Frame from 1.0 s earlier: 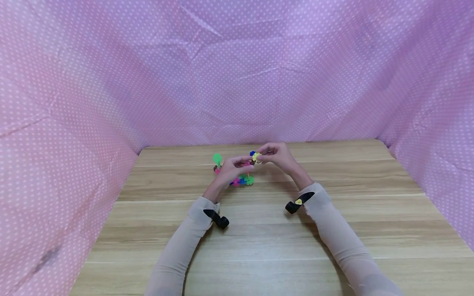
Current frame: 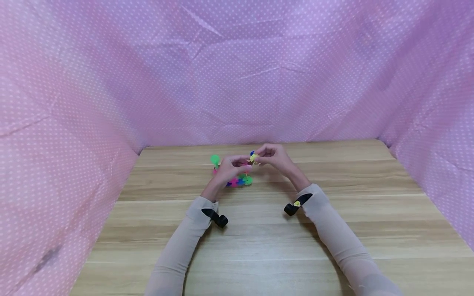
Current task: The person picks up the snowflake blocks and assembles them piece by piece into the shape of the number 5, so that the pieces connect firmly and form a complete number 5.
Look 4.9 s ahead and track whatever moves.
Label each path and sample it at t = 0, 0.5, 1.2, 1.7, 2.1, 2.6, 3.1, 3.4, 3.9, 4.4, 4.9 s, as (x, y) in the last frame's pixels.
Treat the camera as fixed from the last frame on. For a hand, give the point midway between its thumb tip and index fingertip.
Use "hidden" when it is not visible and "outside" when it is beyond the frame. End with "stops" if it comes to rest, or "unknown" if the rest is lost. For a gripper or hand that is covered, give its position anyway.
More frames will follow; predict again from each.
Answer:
multicolored snowflake block assembly: (234, 177) (230, 177) (225, 176) (224, 174) (223, 172) (228, 171) (234, 172) (235, 172) (235, 172) (236, 173) (233, 176)
yellow snowflake block: (253, 158) (251, 158) (244, 155) (242, 154) (241, 152) (247, 150) (252, 151) (254, 151) (254, 152) (253, 152) (251, 155)
green snowflake block: hidden hidden (245, 178) (242, 177) (248, 176) (256, 173) (263, 157) (264, 153) (263, 151) (262, 151) (256, 156)
left hand: (250, 163) (245, 161) (239, 160) (237, 158) (237, 156) (242, 154) (247, 154) stops
right hand: (254, 157) (253, 159) (245, 177) (240, 177) (246, 177) (256, 173) (263, 157) (263, 153) (263, 151) (261, 151) (257, 154)

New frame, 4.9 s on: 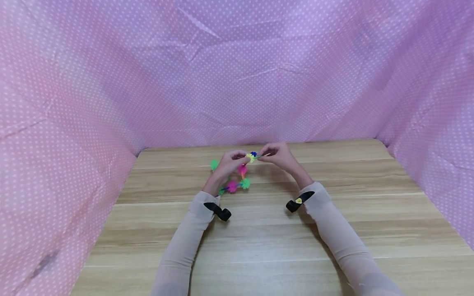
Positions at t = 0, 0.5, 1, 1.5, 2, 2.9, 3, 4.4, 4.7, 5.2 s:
yellow snowflake block: (250, 157) (249, 159) (249, 159) (250, 159) (249, 158) (245, 156) (244, 156) (238, 155) (239, 154) (242, 157)
green snowflake block: (256, 158) (255, 161) (255, 161) (254, 160) (254, 160) (251, 157) (249, 157) (246, 156) (246, 156) (250, 157)
orange snowflake block: (244, 164) (244, 164) (244, 164) (244, 164) (244, 164) (244, 164) (244, 164) (250, 169) (254, 171) (264, 171)
right hand: (257, 157) (256, 160) (256, 161) (257, 160) (256, 159) (256, 162) (253, 165) (248, 170) (253, 171) (261, 169)

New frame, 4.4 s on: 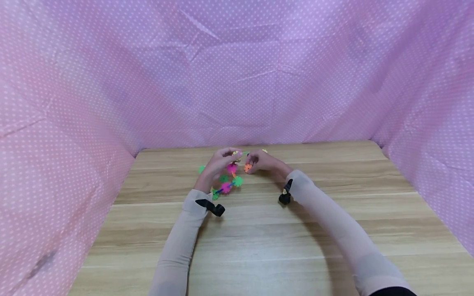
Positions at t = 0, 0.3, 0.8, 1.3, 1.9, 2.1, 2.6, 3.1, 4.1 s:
orange snowflake block: (247, 168) (252, 170) (262, 170) (262, 160) (259, 154) (258, 153) (257, 154) stops
right hand: (246, 169) (250, 170) (259, 168) (260, 159) (259, 154) (258, 153) stops

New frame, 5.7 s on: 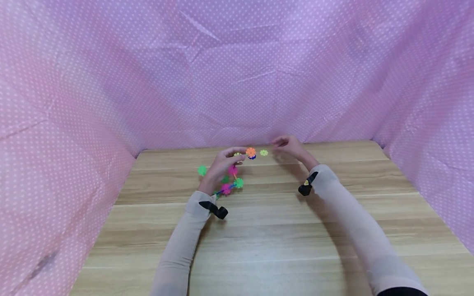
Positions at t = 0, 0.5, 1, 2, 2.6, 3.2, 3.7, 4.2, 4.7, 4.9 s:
yellow snowflake block: (264, 152) (264, 152) (263, 153) (268, 159) (268, 165) (260, 156) (258, 154) (257, 153) stops
right hand: (273, 146) (266, 153) (262, 154) (267, 162) (267, 164) (261, 156) (259, 154) (258, 153) (257, 155) (256, 157)

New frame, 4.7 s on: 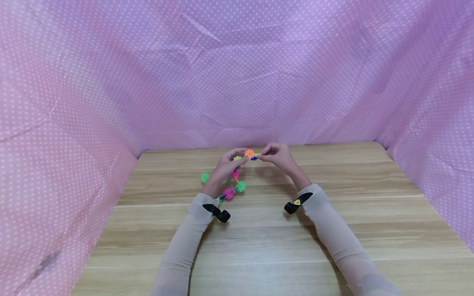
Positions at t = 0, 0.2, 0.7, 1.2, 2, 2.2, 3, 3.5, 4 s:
yellow snowflake block: (257, 155) (256, 155) (253, 158) (253, 158) (252, 159) (253, 159) (251, 160) (249, 158) (247, 157)

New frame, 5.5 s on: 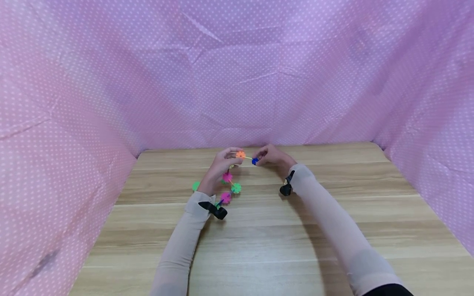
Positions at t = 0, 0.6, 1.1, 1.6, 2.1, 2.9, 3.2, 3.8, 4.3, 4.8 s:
blue snowflake block: (255, 161) (261, 167) (262, 167) (259, 160) (259, 157) (257, 157) stops

